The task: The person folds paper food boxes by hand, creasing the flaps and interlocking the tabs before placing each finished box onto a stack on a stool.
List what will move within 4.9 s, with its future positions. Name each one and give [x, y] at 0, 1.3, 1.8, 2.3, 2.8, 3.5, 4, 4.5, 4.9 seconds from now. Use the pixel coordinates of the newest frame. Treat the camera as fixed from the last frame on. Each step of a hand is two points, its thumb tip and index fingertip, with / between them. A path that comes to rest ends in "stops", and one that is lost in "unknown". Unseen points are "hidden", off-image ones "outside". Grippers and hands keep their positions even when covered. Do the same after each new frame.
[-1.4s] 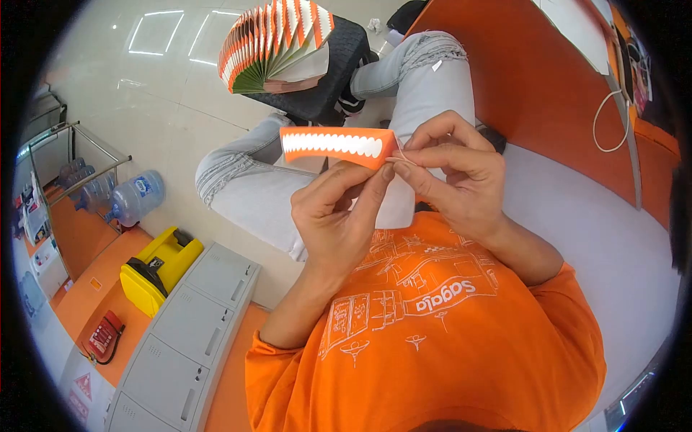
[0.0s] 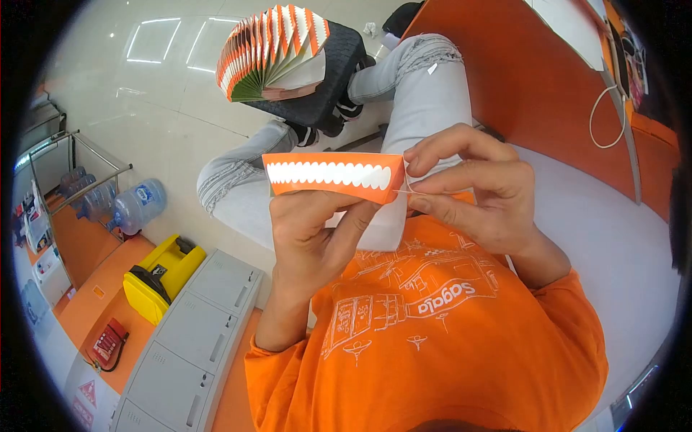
orange and white paper food box: [346, 184] [373, 215] [355, 221] [392, 185] [400, 49] [306, 24] [310, 30] [305, 38] hidden
left hand: [374, 199]/[377, 181] [316, 171]/[319, 139] [311, 172]/[307, 137] [351, 137]/[344, 151] [391, 28]/[381, 29] [212, 67]/[238, 62] [217, 66]/[238, 60] [226, 72]/[232, 62] [204, 104]/[211, 98]
right hand: [417, 205]/[412, 189] [388, 176]/[390, 154] [361, 194]/[373, 175] [416, 118]/[415, 123] [380, 124]/[395, 27] [279, 80]/[266, 43] [265, 98]/[260, 77] [276, 106]/[257, 40] [557, 28]/[546, 17]

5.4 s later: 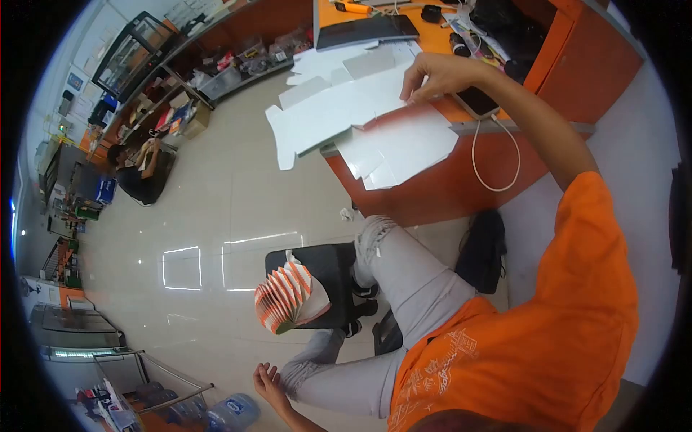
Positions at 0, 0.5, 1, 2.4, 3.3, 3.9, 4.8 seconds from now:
orange and white paper food box: [341, 105] [343, 111] [349, 83] [311, 333] [362, 353] [378, 355] [344, 316]
left hand: [262, 367]/[263, 364] [259, 369]/[263, 367] [262, 370]/[264, 368] [257, 425]/[249, 429] [345, 388]/[338, 383] [364, 363]/[356, 362] [344, 341]/[337, 338]
right hand: [408, 102]/[405, 99] [412, 107]/[411, 104] [390, 52]/[395, 49] [348, 335]/[339, 332] [350, 341]/[346, 335] [360, 356]/[362, 347] [362, 333]/[360, 326]

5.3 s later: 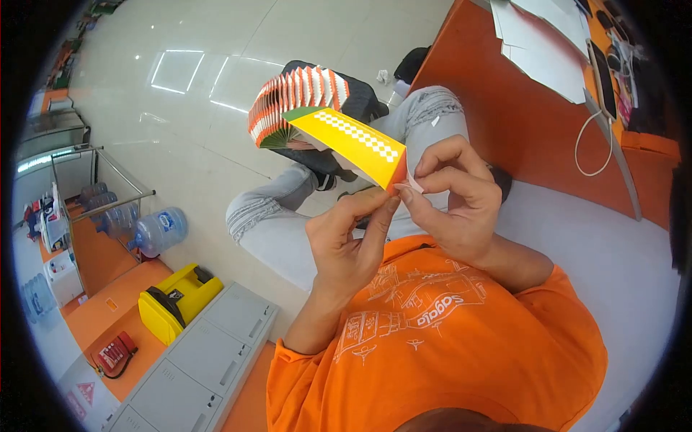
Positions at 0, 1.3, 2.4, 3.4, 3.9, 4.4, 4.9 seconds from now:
orange and white paper food box: [357, 149] [342, 173] [343, 226] [367, 193] [356, 213] [344, 219] [337, 233]
left hand: [391, 200]/[385, 187] [380, 196]/[379, 170] [295, 210]/[286, 222] [328, 238]/[340, 204] [333, 234]/[341, 220] [324, 238]/[321, 230] [348, 258]/[343, 244]
right hand: [407, 189]/[413, 185] [390, 194]/[394, 178] [377, 230]/[372, 205] [392, 224]/[391, 218] [379, 237]/[372, 228] [372, 239]/[368, 220] [358, 245]/[361, 231]

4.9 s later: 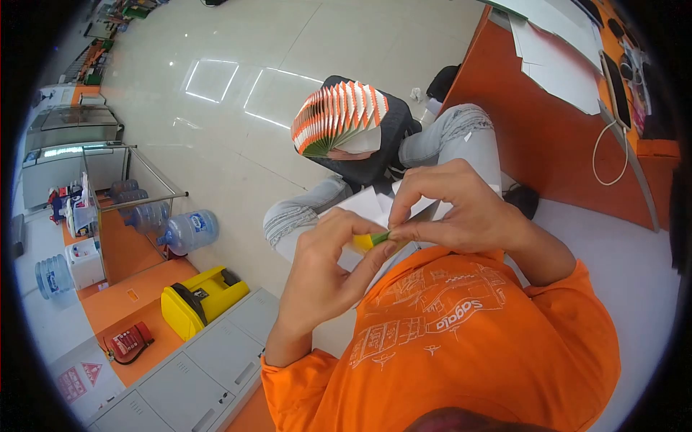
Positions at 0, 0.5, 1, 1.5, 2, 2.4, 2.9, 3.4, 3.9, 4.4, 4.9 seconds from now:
orange and white paper food box: [381, 221] [424, 192] [418, 184] [391, 170] [366, 209] [358, 208] [352, 223] [353, 236] [420, 184] [410, 228] [377, 283]
left hand: [389, 244]/[385, 231] [453, 268]/[457, 263] [417, 176]/[412, 191] [415, 164]/[419, 180] [424, 205]/[422, 190] [405, 198]/[398, 172] [408, 197]/[400, 170] [408, 197]/[401, 172] [394, 257]/[398, 230] [398, 247]/[391, 244] [351, 278]/[342, 273]
right hand: [399, 233]/[401, 220] [459, 220]/[469, 222] [458, 233]/[464, 230] [460, 225]/[465, 222] [457, 185]/[459, 184] [450, 195]/[457, 196] [448, 207]/[451, 202] [435, 208]/[440, 198] [413, 177]/[410, 156] [398, 220]/[387, 212] [402, 268]/[401, 258]

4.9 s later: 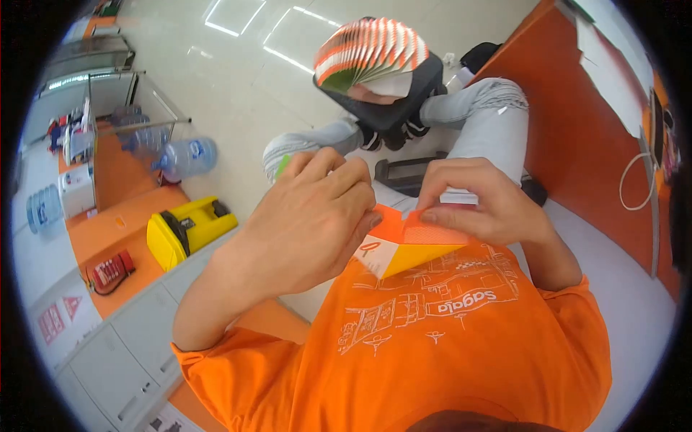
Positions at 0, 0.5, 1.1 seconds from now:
orange and white paper food box: [395, 232] [403, 213] [388, 269]
left hand: [365, 219]/[355, 211] [375, 243]/[365, 238] [427, 247]/[420, 256]
right hand: [427, 221]/[427, 209] [427, 254]/[418, 253] [454, 229]/[452, 219]

